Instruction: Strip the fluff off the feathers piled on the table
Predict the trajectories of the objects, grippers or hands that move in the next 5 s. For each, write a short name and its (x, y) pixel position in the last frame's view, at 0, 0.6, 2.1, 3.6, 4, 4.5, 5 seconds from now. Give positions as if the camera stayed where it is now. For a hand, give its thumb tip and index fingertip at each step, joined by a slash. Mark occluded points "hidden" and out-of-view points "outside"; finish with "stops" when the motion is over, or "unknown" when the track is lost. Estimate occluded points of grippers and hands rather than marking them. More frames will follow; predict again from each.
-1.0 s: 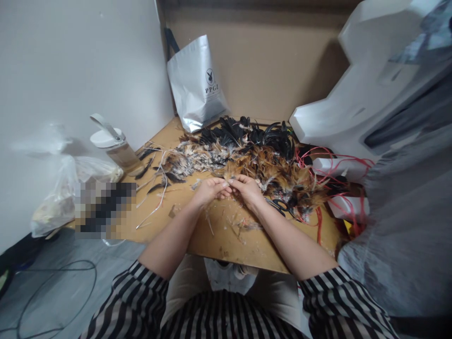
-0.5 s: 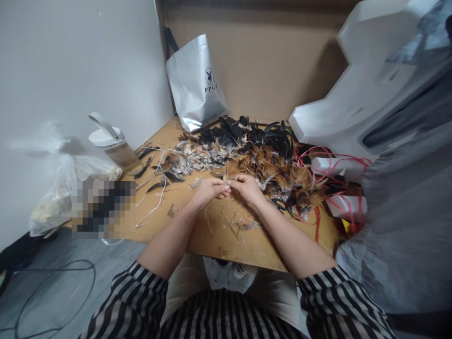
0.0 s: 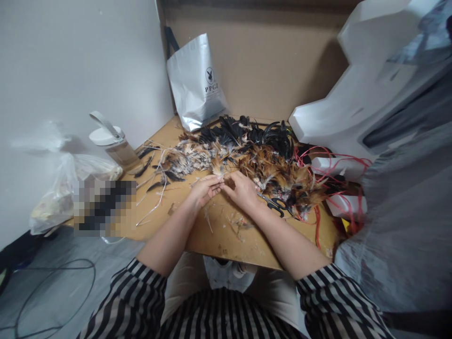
brown feather with pale fluff: (218, 167) (223, 166) (217, 158) (206, 155) (202, 156) (214, 158) (223, 168)
left hand: (222, 179)/(222, 177) (226, 180)/(225, 181) (221, 174)/(223, 176) (212, 169)/(212, 170) (208, 167)/(208, 169) (214, 173)/(214, 174) (219, 181)/(218, 183)
right hand: (223, 184)/(226, 182) (229, 176)/(230, 176) (233, 172)/(232, 173) (231, 177)/(231, 179) (231, 187)/(230, 187) (223, 187)/(221, 187) (230, 182)/(228, 180)

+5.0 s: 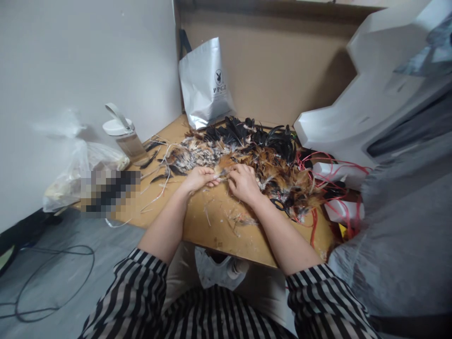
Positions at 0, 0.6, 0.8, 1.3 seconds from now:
brown feather with pale fluff: (225, 165) (220, 155) (223, 159) (231, 165)
left hand: (219, 176)/(219, 178) (222, 170)/(222, 171) (223, 173)/(224, 174) (228, 181)/(227, 182)
right hand: (231, 178)/(228, 177) (227, 170)/(229, 175) (230, 169)/(235, 176) (231, 172)/(237, 180)

